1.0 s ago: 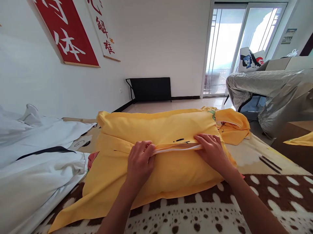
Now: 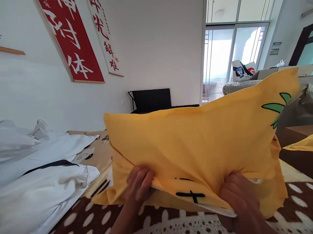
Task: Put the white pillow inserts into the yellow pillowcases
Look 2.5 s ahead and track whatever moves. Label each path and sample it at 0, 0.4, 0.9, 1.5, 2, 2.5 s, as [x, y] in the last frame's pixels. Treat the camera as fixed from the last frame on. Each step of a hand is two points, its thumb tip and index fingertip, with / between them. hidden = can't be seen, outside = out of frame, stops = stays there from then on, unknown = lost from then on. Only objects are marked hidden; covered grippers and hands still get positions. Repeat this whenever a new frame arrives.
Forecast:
pillow in yellow pillowcase: [193, 156] [194, 161] [183, 167] [146, 175] [150, 184] outside
left hand: [150, 179]/[155, 178] [138, 163]/[141, 156] [118, 169]/[123, 168] [139, 173]/[136, 184] [117, 207]/[114, 216] outside
right hand: [221, 198]/[221, 203] [223, 179]/[216, 181] [226, 183]/[222, 193] [196, 166]/[199, 175] [206, 201]/[213, 206] [254, 129]/[253, 136]

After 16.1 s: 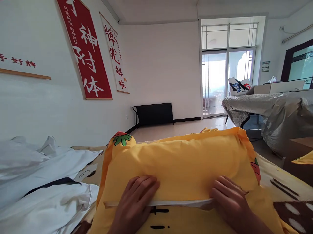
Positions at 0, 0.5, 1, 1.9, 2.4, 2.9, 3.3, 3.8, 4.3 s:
pillow in yellow pillowcase: [181, 189] [182, 187] [182, 190] [183, 188] [163, 189] [168, 194] [170, 202] [162, 228] outside
left hand: [145, 193]/[161, 185] [147, 193]/[154, 193] [161, 231]/[157, 213] [147, 203]/[150, 215] unknown
right hand: [216, 188]/[219, 206] [218, 172]/[210, 169] [210, 178]/[215, 187] [201, 199]/[213, 195] [196, 217]/[197, 180] [199, 185]/[195, 190] [193, 179]/[190, 185] [191, 172]/[190, 178] [214, 158]/[216, 167]

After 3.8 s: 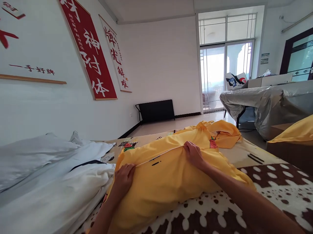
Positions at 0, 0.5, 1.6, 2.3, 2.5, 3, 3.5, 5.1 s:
pillow in yellow pillowcase: [166, 177] [167, 177] [171, 182] [174, 165] [178, 164] [183, 161] [179, 165] [185, 168]
left hand: [134, 167]/[136, 168] [123, 147]/[119, 157] unknown
right hand: [184, 145]/[184, 149] [193, 129]/[195, 135] [209, 137]/[207, 140] [202, 138]/[197, 137] [206, 146]/[199, 145] [209, 142]/[202, 139] [216, 145]/[209, 142] [210, 145]/[204, 140]

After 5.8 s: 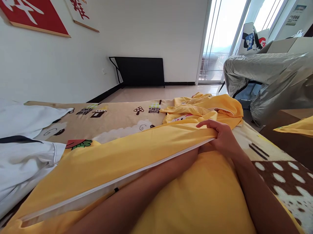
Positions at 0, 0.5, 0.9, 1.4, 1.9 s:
pillow in yellow pillowcase: [156, 179] [159, 178] [163, 178] [168, 187] [170, 192]
right hand: [208, 141]/[198, 129] [219, 136]/[209, 130] [216, 137]/[207, 126] [226, 130]/[219, 119] [224, 133]/[209, 119]

